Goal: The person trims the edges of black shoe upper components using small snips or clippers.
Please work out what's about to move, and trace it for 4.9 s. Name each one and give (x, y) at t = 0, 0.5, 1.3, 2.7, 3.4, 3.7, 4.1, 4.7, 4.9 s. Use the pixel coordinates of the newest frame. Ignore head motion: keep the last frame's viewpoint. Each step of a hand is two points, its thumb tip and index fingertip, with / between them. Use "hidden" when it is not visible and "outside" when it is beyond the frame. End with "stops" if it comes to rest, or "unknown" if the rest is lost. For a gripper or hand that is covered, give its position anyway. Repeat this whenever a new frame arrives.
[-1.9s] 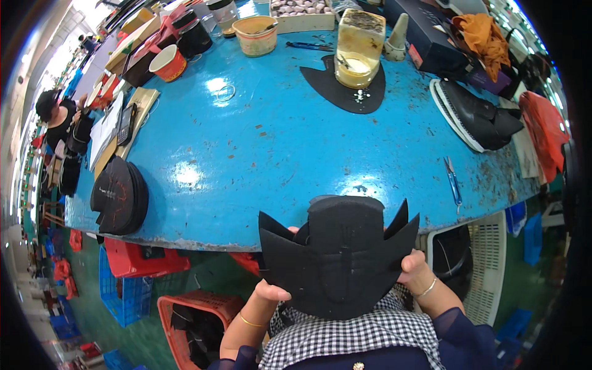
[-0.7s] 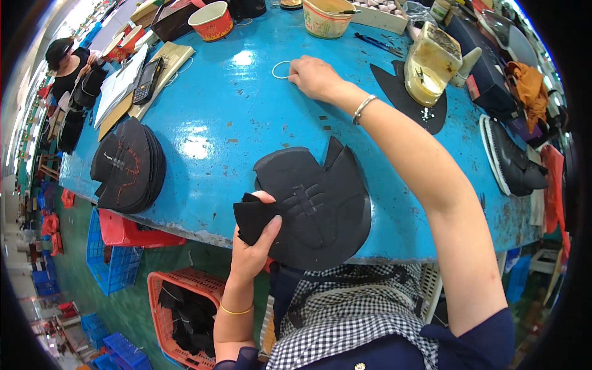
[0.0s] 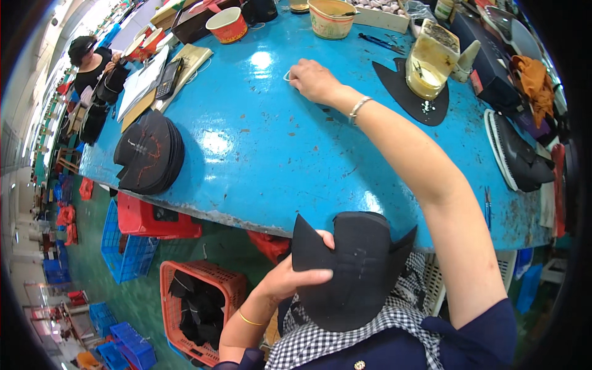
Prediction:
small bundle of black shoe uppers: (352, 270) (358, 232) (443, 247) (451, 303) hidden hidden hidden hidden hidden
white rubber band: (289, 76) (433, 168) (435, 260) hidden hidden hidden hidden hidden hidden
thick stack of black shoe uppers: (151, 154) (151, 154) (151, 154) (151, 154) (150, 156) (149, 155) (148, 156) (155, 144) (188, 135)
black shoe upper with red marks: (144, 151) (144, 151) (144, 151) (144, 151) (144, 152) (142, 151) (141, 151) (149, 137) (182, 129)
left hand: (328, 278)/(332, 244) (331, 233)/(333, 212) (404, 239)/(414, 221) (270, 206)/(272, 194) (136, 173)/(139, 177) (132, 172)/(136, 181) (132, 174)/(138, 176) (135, 160)/(141, 154) (155, 157)/(167, 147)
right hand: (293, 84)/(296, 80) (440, 162)/(420, 157) (455, 279)/(477, 207) (453, 285)/(454, 282) (459, 208)/(455, 214) (470, 199)/(465, 202) (467, 203)/(462, 204) (466, 200)/(460, 202) (470, 201)/(459, 195)

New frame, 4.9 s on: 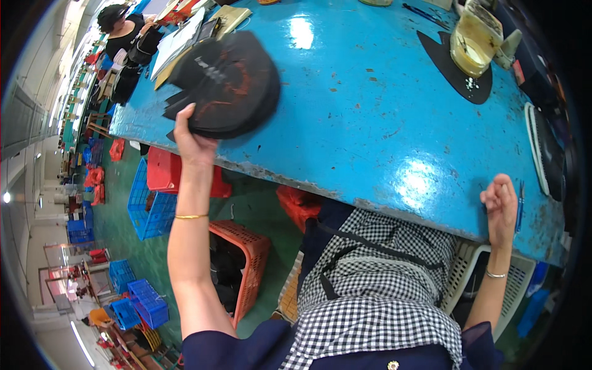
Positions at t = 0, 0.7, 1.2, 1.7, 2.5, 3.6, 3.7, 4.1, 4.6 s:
thick stack of black shoe uppers: (225, 87) (328, 134) (418, 147) (430, 151) (391, 141) (435, 171) (443, 172) (450, 185) (460, 191)
black shoe upper: hidden (180, 117) (182, 113) (332, 148) hidden hidden hidden hidden hidden
black shoe upper with red marks: (218, 80) (337, 133) (450, 147) (464, 156) (398, 140) (437, 163) (446, 165) (453, 179) (464, 186)
long black tape strip: (379, 246) (379, 246) (379, 246) (379, 246) (379, 246) (379, 246) (379, 246) (393, 253) (457, 296)
left hand: (188, 106)/(202, 98) (293, 140)/(292, 119) (203, 123)/(201, 116) (379, 204)/(386, 189) (378, 222)/(385, 216) (414, 187)/(393, 123) (427, 171)/(408, 109) (433, 161)/(425, 107) (446, 279)/(449, 281)
right hand: (507, 188)/(496, 180) (394, 129)/(381, 110) (480, 158)/(464, 147) (490, 171)/(475, 163) (471, 78)/(466, 85) (464, 214)/(447, 200) (456, 230)/(440, 210) (434, 273)/(439, 259) (471, 303)/(463, 305)

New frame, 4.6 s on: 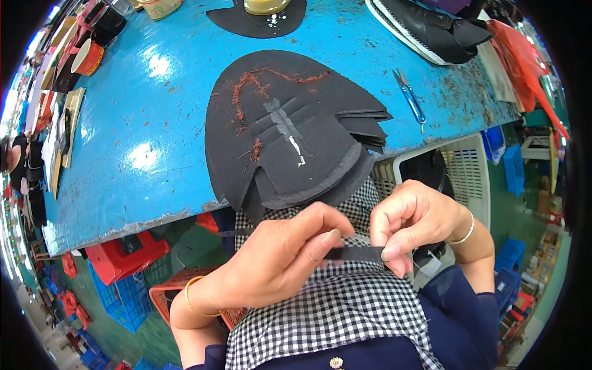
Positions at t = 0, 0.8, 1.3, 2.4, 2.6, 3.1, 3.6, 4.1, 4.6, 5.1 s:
black shoe upper with red marks: (285, 127) (285, 127) (285, 127) (285, 127) (285, 127) (285, 127) (274, 110) (401, 84) (367, 52) (367, 52)
long black tape strip: (352, 253) (218, 209) (215, 106) (271, 98) (258, 85) (252, 83) (175, 97) (253, 86) (276, 95) (268, 88)
blue-handled thread snips: (410, 97) (414, 91) (415, 84) (320, 125) (309, 113) (295, 88) (250, 161) (439, 74) (328, 133) (310, 113)
left hand: (328, 238)/(341, 235) (201, 201)/(216, 209) (246, 127)/(245, 123) (279, 120)/(270, 103) (261, 106)/(262, 95) (255, 105)/(263, 96) (239, 45)/(244, 48) (275, 115)/(272, 109) (283, 114)/(272, 97) (269, 104)/(264, 96)
right hand: (382, 251)/(376, 256) (413, 100)/(416, 93) (411, 83)/(412, 89) (335, 134)/(335, 120) (324, 117)/(324, 104) (301, 100)/(312, 83) (292, 157)/(281, 130) (441, 74)/(435, 67) (348, 140)/(346, 123) (332, 121)/(329, 106)

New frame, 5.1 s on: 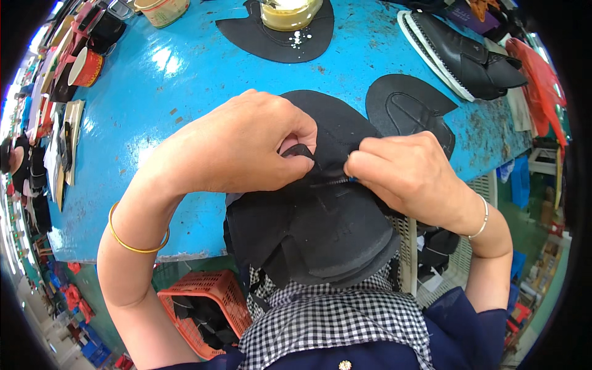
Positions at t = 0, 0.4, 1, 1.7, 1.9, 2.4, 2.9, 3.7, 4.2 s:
black shoe upper: (326, 190) (326, 190) (310, 169) (409, 128) (409, 128) (409, 128) (409, 128) (409, 128) hidden
black shoe upper: hidden hidden hidden (335, 189) (335, 189) (335, 189) (335, 189) (306, 173) (435, 126)
long black tape strip: (299, 153) (301, 146) (182, 194) (312, 183) (306, 181) (309, 161) (302, 157) (187, 232) (179, 252)
blue-handled thread snips: (342, 181) (343, 157) (270, 207) (476, 125) (351, 214) (342, 191) (341, 168) (271, 218) hidden
left hand: (296, 162)/(289, 150) (293, 163)/(296, 149) (185, 65)/(205, 61) (310, 204)/(307, 195) (308, 193)/(302, 181) (296, 166)/(291, 155) (294, 164)/(293, 154) (152, 133)/(175, 128) (160, 186)/(157, 183)
right hand: (362, 183)/(362, 171) (347, 170)/(362, 150) (313, 197)/(312, 175) (466, 146)/(459, 131) (369, 210)/(368, 205) (357, 196)/(359, 182) (344, 174)/(358, 157) (308, 215)/(316, 208) (471, 116)/(460, 113)

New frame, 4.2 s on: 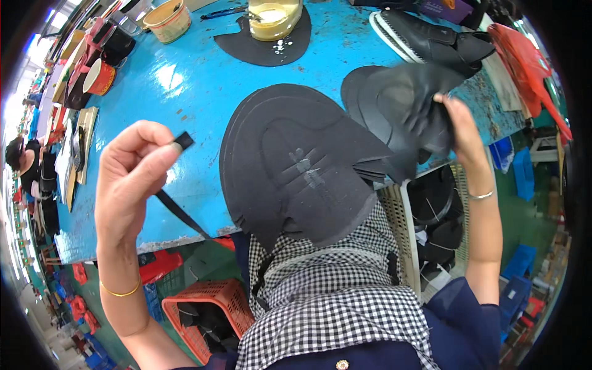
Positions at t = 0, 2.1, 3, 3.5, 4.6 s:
black shoe upper: (416, 111) (372, 96) stops
long black tape strip: (173, 205) (87, 311) (254, 170) (297, 163) (278, 139)
blue-handled thread snips: hidden (458, 104) (373, 96) (353, 174) (314, 142)
left hand: (164, 148)/(162, 147) (49, 297)/(50, 288) (281, 192)/(279, 183) (305, 178)/(302, 173) (279, 154)/(278, 143)
right hand: (445, 93)/(435, 93) (451, 130)/(418, 137) (364, 111)/(370, 111) (360, 177)/(359, 162) (319, 154)/(325, 131)

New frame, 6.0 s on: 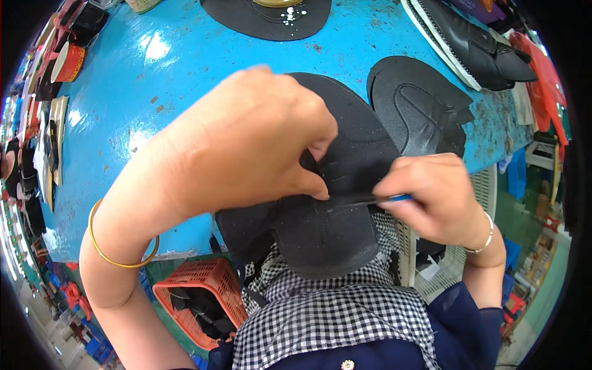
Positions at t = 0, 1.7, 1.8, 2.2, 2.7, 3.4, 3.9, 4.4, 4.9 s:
black shoe upper: (328, 185) (424, 91) (452, 108) (416, 107) stops
long black tape strip: (310, 163) (168, 175) (196, 208) (297, 169) (288, 159) (295, 168) (288, 141) (285, 139) (189, 204)
blue-handled thread snips: (375, 200) (503, 80) (499, 89) (484, 119) (347, 211) (348, 201) (335, 195) (328, 153) (266, 222)
left hand: (307, 174)/(303, 156) (204, 91)/(200, 97) (271, 160)/(263, 152) (296, 192)/(293, 181) (290, 188)/(285, 173) (302, 189)/(301, 180) (277, 156)/(276, 137) (271, 154)/(273, 136) (249, 78)/(254, 78)
right hand: (381, 199)/(386, 189) (461, 109)/(456, 72) (497, 114)/(489, 91) (470, 133)/(466, 123) (364, 198)/(367, 190) (364, 200)/(365, 189) (358, 187)/(357, 177) (334, 164)/(346, 141) (310, 212)/(299, 189)

